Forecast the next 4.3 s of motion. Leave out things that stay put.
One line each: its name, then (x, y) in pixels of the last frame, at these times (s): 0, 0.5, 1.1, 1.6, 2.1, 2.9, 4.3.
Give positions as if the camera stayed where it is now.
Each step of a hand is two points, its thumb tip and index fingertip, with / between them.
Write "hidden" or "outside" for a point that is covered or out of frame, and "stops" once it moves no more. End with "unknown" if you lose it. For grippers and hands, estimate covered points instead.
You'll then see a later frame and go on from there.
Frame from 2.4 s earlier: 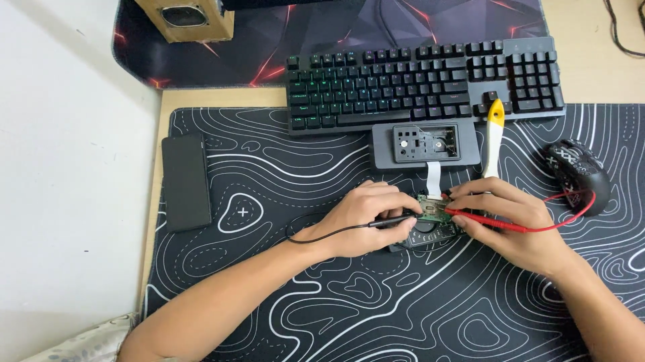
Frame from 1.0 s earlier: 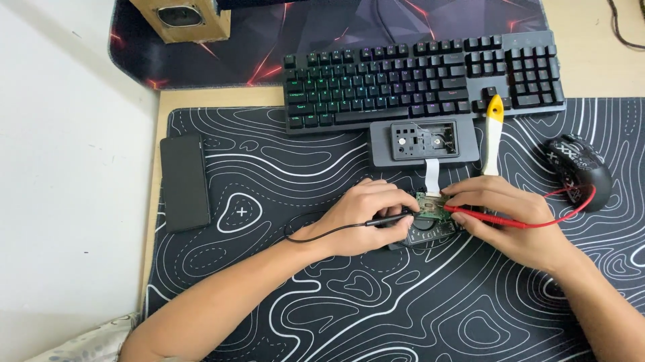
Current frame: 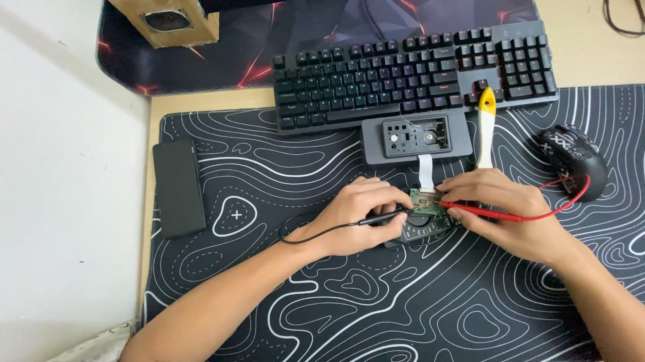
left hand: (403, 219)/(409, 212) (403, 222)/(409, 215) (404, 219)/(410, 213) (401, 218)/(405, 213) (402, 215)/(409, 209) (405, 217)/(412, 209) (369, 186)/(383, 182)
right hand: (453, 216)/(442, 203) (453, 214)/(445, 202) (453, 213)/(445, 201) (452, 213)/(444, 202) (453, 213)/(445, 202) (447, 218)/(440, 204) (438, 218)/(432, 194)

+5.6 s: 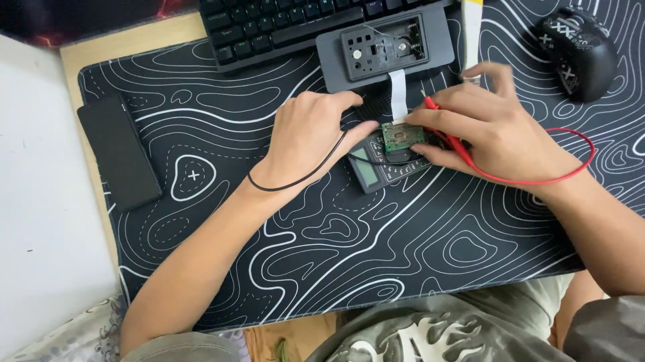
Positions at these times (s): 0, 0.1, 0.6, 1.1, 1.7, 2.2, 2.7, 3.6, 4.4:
black multimeter probe: hidden hidden hidden hidden (350, 123) (361, 135) (360, 137) (353, 132) (349, 129)
red multimeter probe: (450, 135) (451, 135) (455, 139) (444, 140) (479, 128) (468, 130) (462, 119) (462, 119) (455, 124)
left hand: (376, 126)/(358, 99) (367, 123)/(359, 100) (355, 142)/(346, 117) (375, 154)/(358, 123) (366, 104)/(364, 117) (382, 139)/(387, 130) (380, 140)/(387, 135) (376, 133)/(381, 134) (369, 131)/(377, 129)
right hand: (413, 146)/(411, 118) (416, 150)/(411, 119) (418, 147)/(417, 124) (413, 149)/(407, 126) (456, 121)/(446, 105) (431, 137)/(425, 126) (436, 130)/(424, 115) (430, 128)/(422, 118) (428, 132)/(419, 121)

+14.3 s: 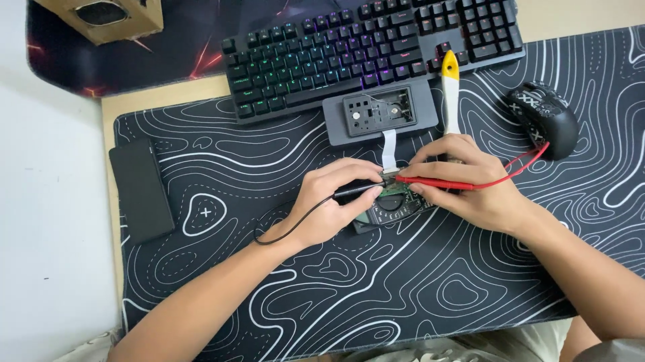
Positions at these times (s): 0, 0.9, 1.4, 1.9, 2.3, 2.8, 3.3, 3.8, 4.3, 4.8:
black multimeter probe: (356, 190) (353, 189) (352, 190) (351, 191) (351, 190) (351, 190) (354, 190) (353, 191) (351, 200) (355, 204)
red multimeter probe: (434, 183) (434, 181) (436, 182) (444, 182) (452, 183) (446, 178) (448, 182) (442, 180) (413, 183) (416, 188)
small green circuit board: (392, 183) (392, 183) (392, 183) (392, 183) (392, 183) (395, 184) (396, 184) (393, 183) (389, 195) (391, 198)
left hand: (378, 187)/(381, 181) (376, 187)/(382, 181) (376, 188)/(378, 182) (374, 189)/(374, 183) (372, 190)/(374, 184) (376, 189)/(378, 183) (378, 188)/(379, 180) (374, 188)/(376, 181) (374, 198)/(376, 191) (379, 203)/(380, 199)
right hand: (412, 186)/(406, 177) (413, 184)/(407, 177) (414, 185)/(407, 176) (420, 185)/(415, 178) (426, 186)/(420, 179) (416, 187)/(413, 174) (413, 187)/(413, 173) (410, 183)/(410, 172) (401, 205)/(396, 189) (402, 206)/(396, 193)

